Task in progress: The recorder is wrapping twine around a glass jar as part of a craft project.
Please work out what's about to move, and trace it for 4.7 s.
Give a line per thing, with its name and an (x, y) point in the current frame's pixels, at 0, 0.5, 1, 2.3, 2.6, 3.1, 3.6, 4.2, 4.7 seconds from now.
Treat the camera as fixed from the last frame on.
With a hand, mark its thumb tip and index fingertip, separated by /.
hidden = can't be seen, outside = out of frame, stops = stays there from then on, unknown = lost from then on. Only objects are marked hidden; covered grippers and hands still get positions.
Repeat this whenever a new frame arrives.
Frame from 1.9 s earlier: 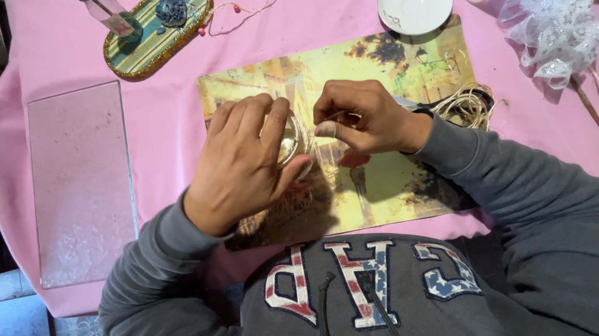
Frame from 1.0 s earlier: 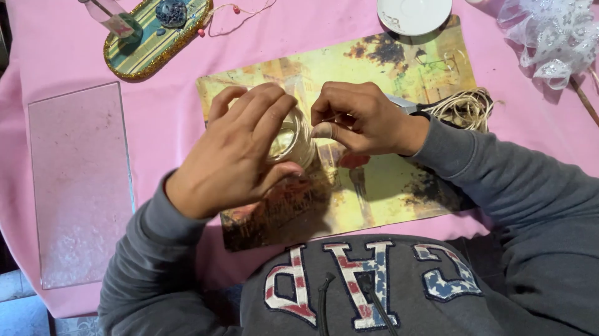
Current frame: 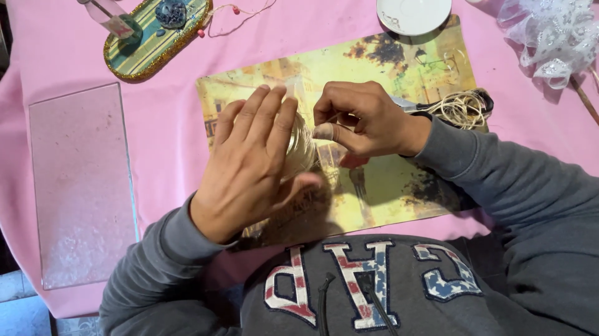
glass jar: (285, 142) (284, 143) (287, 140) (285, 131) (285, 131) (280, 127) stops
left hand: (323, 176)/(289, 100) (311, 178)/(304, 114) (325, 178)/(280, 93) (290, 148)/(296, 94) (287, 147)/(301, 97) (278, 188)/(277, 67) (297, 154)/(290, 81) (309, 149)/(285, 76) (293, 156)/(296, 89)

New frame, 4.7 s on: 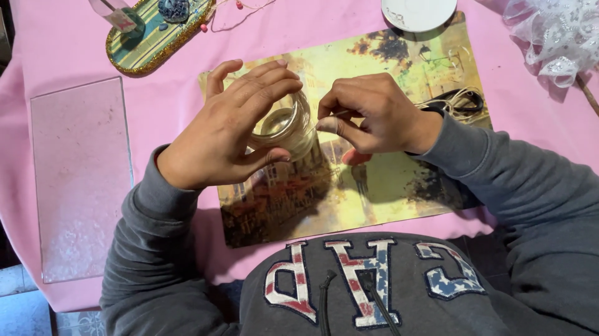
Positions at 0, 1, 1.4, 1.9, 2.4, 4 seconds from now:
glass jar: (282, 121) (282, 123) (282, 122) (280, 119) (281, 112) (283, 109)
beige twine: (454, 103) (450, 101) (442, 102) (443, 102) (398, 170) (415, 130)
black-handled scissors: (428, 106) (428, 106) (428, 106) (428, 106) (428, 106) (414, 142)
left hand: (295, 154)/(298, 87) (292, 170)/(297, 86) (280, 150)/(296, 85) (293, 146)/(299, 81) (294, 137)/(294, 73) (300, 127)/(290, 62)
right hand: (317, 127)/(325, 118) (320, 131)/(327, 120) (323, 122)/(331, 118) (324, 124)/(332, 119) (439, 125)/(431, 104) (455, 153)/(440, 139)

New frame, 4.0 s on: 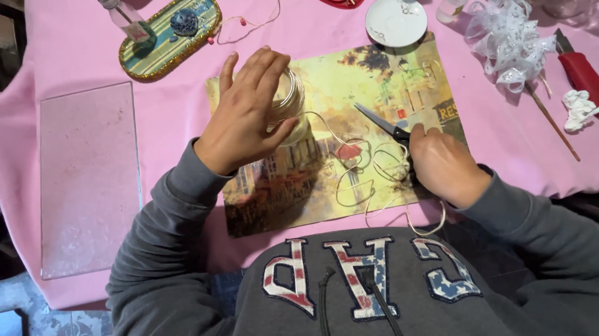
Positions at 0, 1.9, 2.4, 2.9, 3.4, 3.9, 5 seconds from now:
black-handled scissors: (398, 134) (529, 36) (346, 180) (325, 145) (316, 125) stops
left hand: (294, 120)/(286, 59) (294, 110)/(282, 64) stops
right hand: (435, 151)/(421, 138) outside/(498, 47) (336, 215)/(343, 187) (310, 172)/(324, 157) (314, 150)/(318, 117) (307, 145)/(314, 120) (302, 157)/(313, 134)

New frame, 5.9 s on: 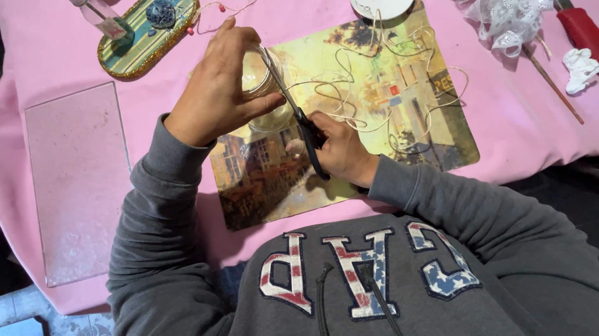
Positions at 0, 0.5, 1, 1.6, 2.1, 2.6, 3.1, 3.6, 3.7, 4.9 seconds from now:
glass jar: (259, 83) (260, 82) (261, 90) (248, 106) (242, 104) (247, 98) (254, 105) (255, 105) (255, 105) (249, 108)
black-handled scissors: (299, 117) (301, 111) (349, 96) (361, 132) stops
left hand: (277, 99)/(258, 47) (277, 98)/(258, 46) (278, 110)/(268, 57) (263, 121)/(254, 74) (259, 129)/(262, 49) (273, 114)/(259, 63) (266, 131)/(266, 82) (264, 129)/(267, 71) (266, 132)/(268, 68) (284, 134)/(272, 44)
right hand: (291, 147)/(302, 134) (295, 143)/(304, 130) (342, 125)/(363, 102) (273, 72)/(262, 44) (273, 107)/(250, 57) (268, 115)/(247, 48) (265, 116)/(250, 57) (264, 125)/(252, 61) (263, 122)/(249, 58) (289, 91)/(255, 35)

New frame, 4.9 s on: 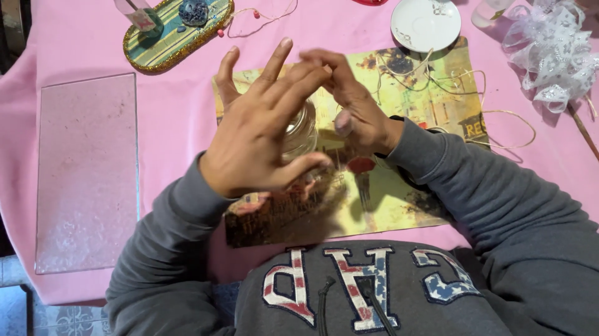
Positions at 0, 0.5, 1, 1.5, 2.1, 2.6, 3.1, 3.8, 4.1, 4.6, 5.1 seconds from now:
glass jar: (295, 129) (287, 119) (290, 119) (293, 120) (305, 114) (307, 115) (306, 116) (307, 120) (305, 117) (302, 120) (299, 118)
left hand: (328, 160)/(326, 70) (239, 126)/(240, 56) (280, 163)/(264, 74) (308, 164)/(275, 79) (309, 158)/(298, 62) (310, 158)/(297, 61) (280, 142)/(249, 70) (298, 167)/(255, 79) (302, 151)/(280, 81) (301, 171)/(287, 81) (300, 163)/(289, 79)
right hand: (338, 119)/(308, 57) (296, 178)/(299, 66) (307, 170)/(303, 75) (312, 150)/(294, 79) (313, 153)/(303, 79) (314, 152)/(304, 78) (315, 151)/(308, 82) (314, 153)/(305, 76) (314, 154)/(308, 77) (309, 158)/(310, 73) (304, 158)/(307, 76)

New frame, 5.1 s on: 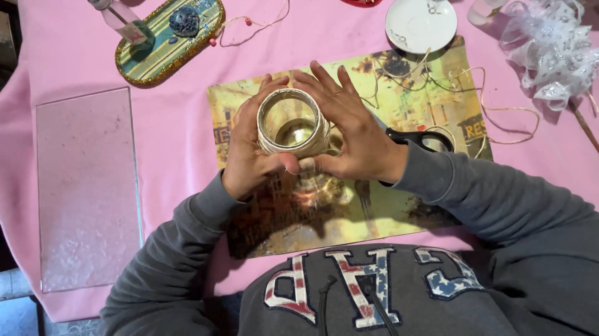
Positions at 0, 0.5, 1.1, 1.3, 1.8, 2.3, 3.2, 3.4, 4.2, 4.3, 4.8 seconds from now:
glass jar: (292, 124) (294, 122) (296, 129) (297, 127) (296, 125) (304, 134) (304, 135) (305, 135) (308, 132) stops
left hand: (294, 169)/(281, 87) (295, 166)/(279, 87) (265, 169)/(254, 71) (294, 171)/(282, 90) (305, 165)/(286, 91) (305, 171)/(276, 86) (301, 171)/(279, 90) (302, 170)/(279, 89) (317, 193)/(274, 85) (320, 180)/(274, 89) (323, 167)/(280, 91)
right hand: (299, 163)/(298, 83) (301, 160)/(305, 76) (300, 171)/(315, 70) (312, 164)/(313, 77) (326, 147)/(303, 77) (342, 133)/(315, 97) (350, 146)/(324, 91) (331, 175)/(296, 77) (344, 170)/(295, 72) (338, 164)/(293, 79) (334, 169)/(298, 77)

